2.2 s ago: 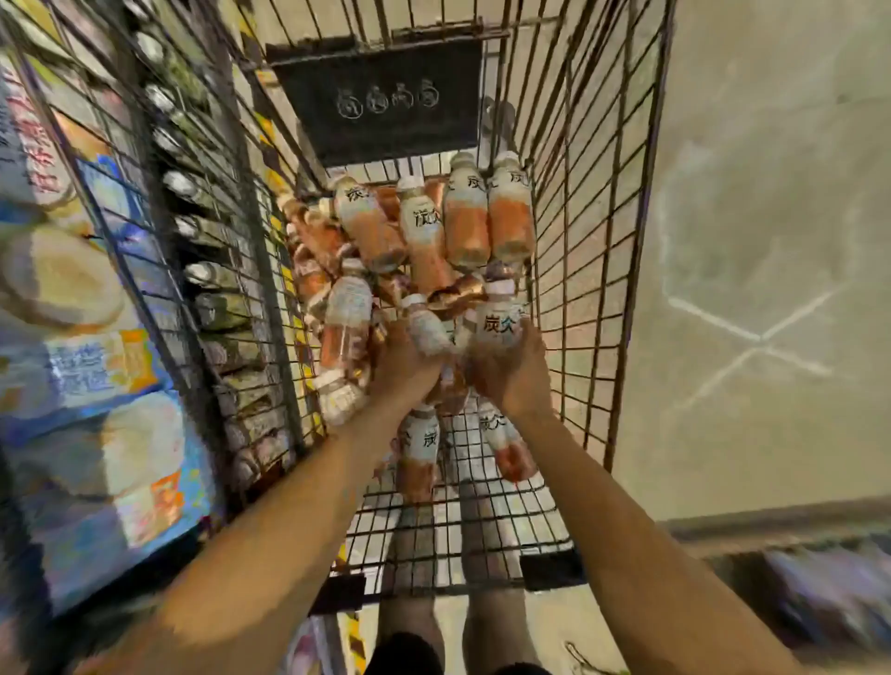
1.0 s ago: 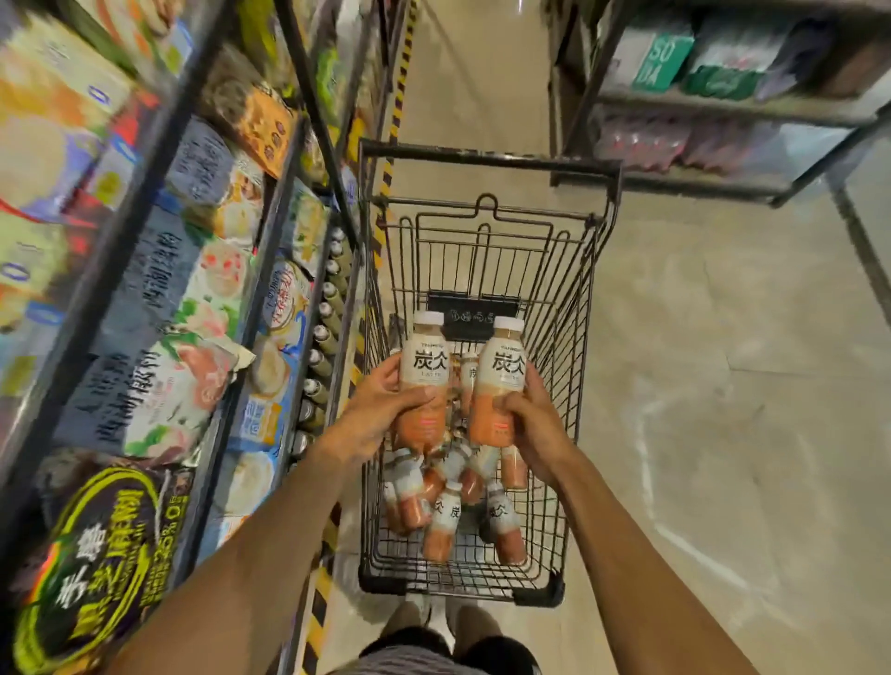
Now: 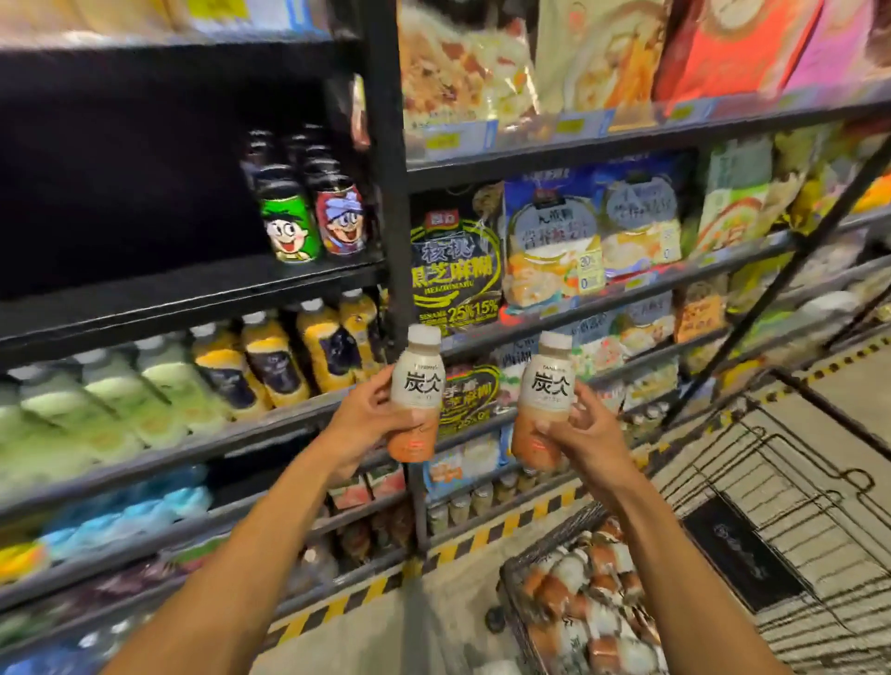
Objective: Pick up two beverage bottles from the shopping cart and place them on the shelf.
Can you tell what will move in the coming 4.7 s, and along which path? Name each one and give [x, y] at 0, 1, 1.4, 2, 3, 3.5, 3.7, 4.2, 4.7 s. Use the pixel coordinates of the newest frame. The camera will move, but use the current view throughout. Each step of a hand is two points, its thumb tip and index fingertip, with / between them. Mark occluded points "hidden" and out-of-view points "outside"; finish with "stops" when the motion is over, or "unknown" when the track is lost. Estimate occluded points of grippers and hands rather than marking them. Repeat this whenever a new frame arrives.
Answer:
white and orange latte bottle: [415, 394] outside outside outside outside outside outside outside hidden
white and orange latte bottle: [543, 399] outside outside outside outside outside outside outside hidden
left hand: [421, 423]/[416, 376] outside outside outside outside outside outside outside [376, 493]/[405, 420]
right hand: [532, 434]/[548, 386] outside outside outside outside/[1, 241] outside outside [62, 310]/[96, 236] [448, 568]/[532, 529]

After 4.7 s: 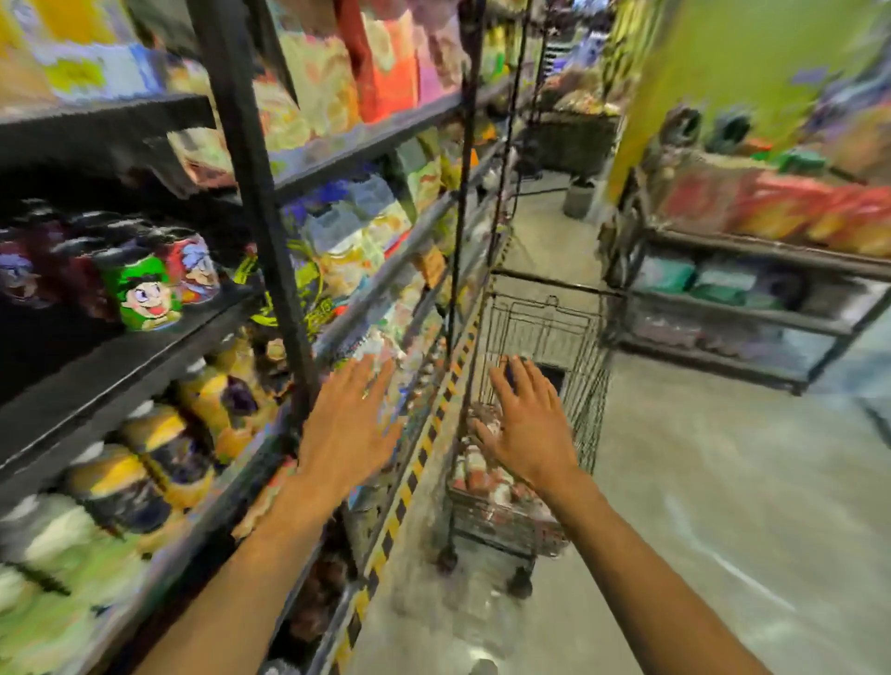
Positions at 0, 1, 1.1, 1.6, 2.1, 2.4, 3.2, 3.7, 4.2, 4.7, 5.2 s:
white and orange latte bottle: hidden hidden hidden [483, 450] [479, 468] [483, 463] [496, 377] [469, 365] [369, 425] outside outside
white and orange latte bottle: hidden [496, 500] [496, 500] [496, 500] [498, 496] [515, 482] [547, 386] [527, 362] [434, 387] [174, 527] outside
left hand: [401, 420]/[384, 366] [519, 399]/[512, 385] [513, 411]/[510, 392] [490, 457]/[482, 441] [490, 473]/[475, 460] [494, 467]/[477, 454] [506, 382]/[493, 375] [474, 363]/[464, 362] [383, 421]/[360, 419] outside outside
right hand: [472, 417]/[495, 362] [550, 420]/[566, 404] [542, 433]/[557, 416] [504, 473]/[518, 470] [490, 496]/[497, 493] [507, 476]/[515, 479] [538, 385]/[543, 386] [523, 356]/[519, 361] [434, 396]/[418, 394] [167, 571]/[153, 535] outside

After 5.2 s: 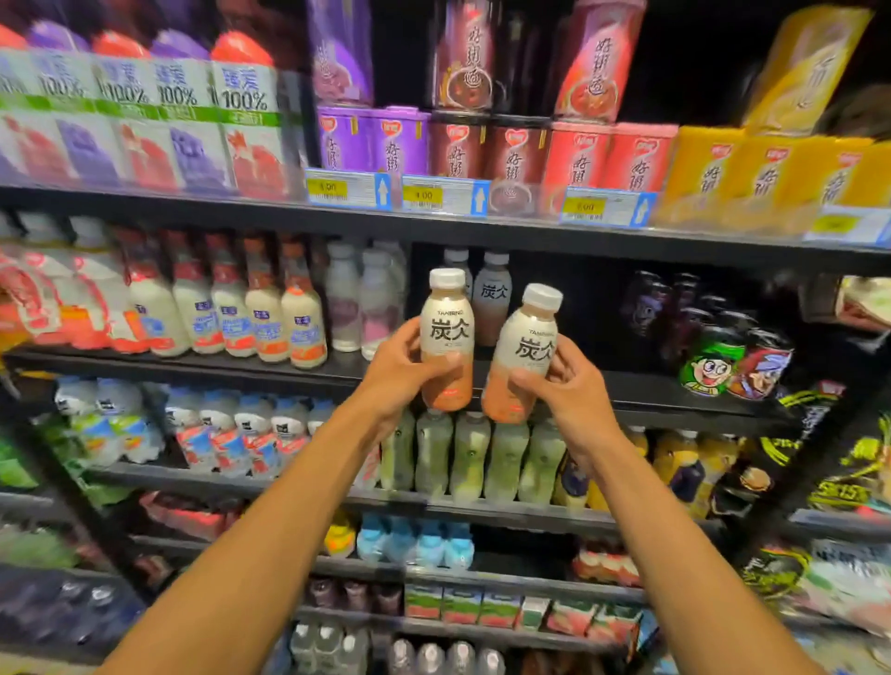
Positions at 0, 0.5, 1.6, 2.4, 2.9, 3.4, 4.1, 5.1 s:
white and orange latte bottle: [447, 340] [447, 324] [450, 307] [457, 288] stops
white and orange latte bottle: [521, 353] [493, 328] [490, 312] [496, 302] stops
left hand: [457, 364]/[447, 327] [459, 346]/[439, 327] [453, 337]/[437, 326] [616, 499]/[639, 456] outside outside outside outside
right hand: [512, 378]/[529, 338] [487, 347]/[505, 311] [486, 338]/[508, 300] [685, 544]/[741, 510] outside outside outside outside

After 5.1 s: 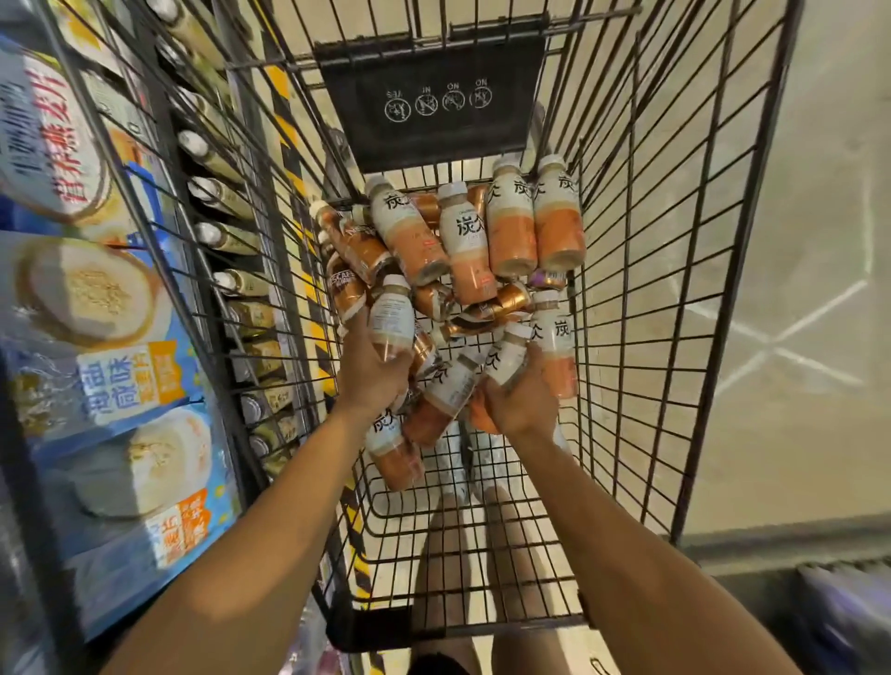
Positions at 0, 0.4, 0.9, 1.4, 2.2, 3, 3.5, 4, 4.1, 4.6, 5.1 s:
white and orange latte bottle: [391, 323] [401, 365] [211, 656] hidden hidden hidden hidden hidden hidden hidden hidden
white and orange latte bottle: [501, 372] [535, 387] [592, 529] hidden hidden hidden hidden hidden hidden hidden hidden
left hand: [408, 352]/[381, 305] [433, 393]/[390, 337] outside/[193, 602] unknown
right hand: [481, 371]/[528, 342] [531, 382]/[559, 326] [593, 598]/[624, 401] unknown

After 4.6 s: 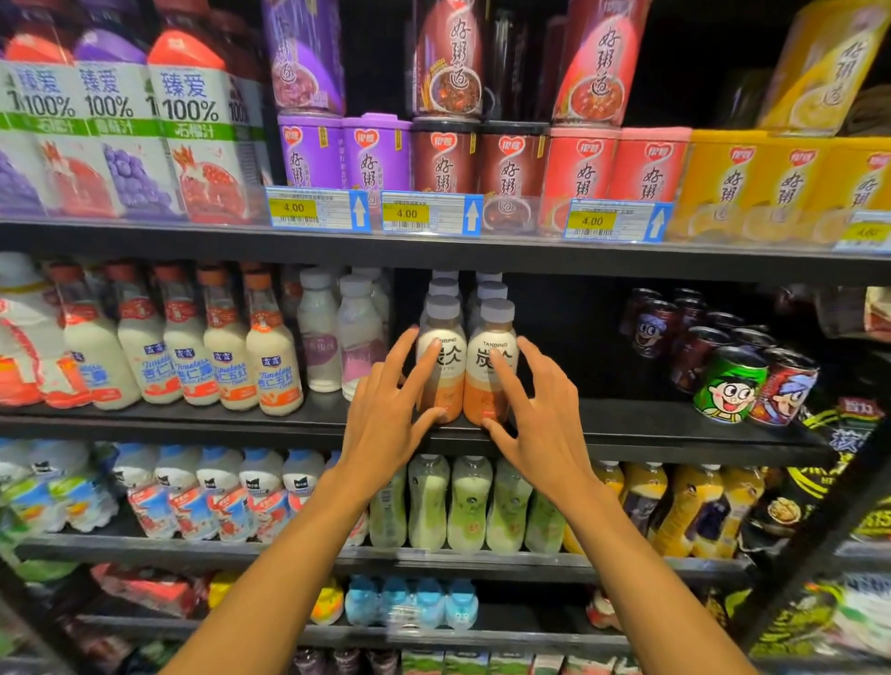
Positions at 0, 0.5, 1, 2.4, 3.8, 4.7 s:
white and orange latte bottle: [490, 363] [490, 356] [486, 344] [493, 344] stops
left hand: [446, 410]/[430, 341] [445, 401]/[435, 337] [440, 392]/[434, 339] [789, 608]/[805, 543] outside outside
right hand: [485, 421]/[500, 350] [486, 414]/[498, 343] [485, 405]/[497, 343] outside outside outside

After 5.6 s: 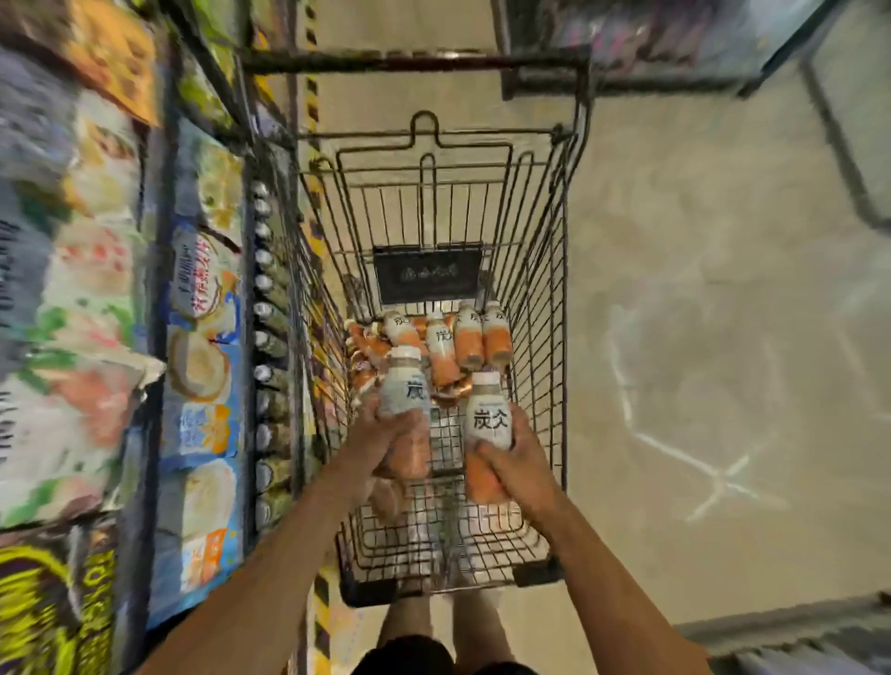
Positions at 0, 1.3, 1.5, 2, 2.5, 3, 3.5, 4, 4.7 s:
white and orange latte bottle: [487, 437] outside hidden hidden hidden hidden hidden hidden hidden
right hand: [473, 448]/[488, 411] outside unknown

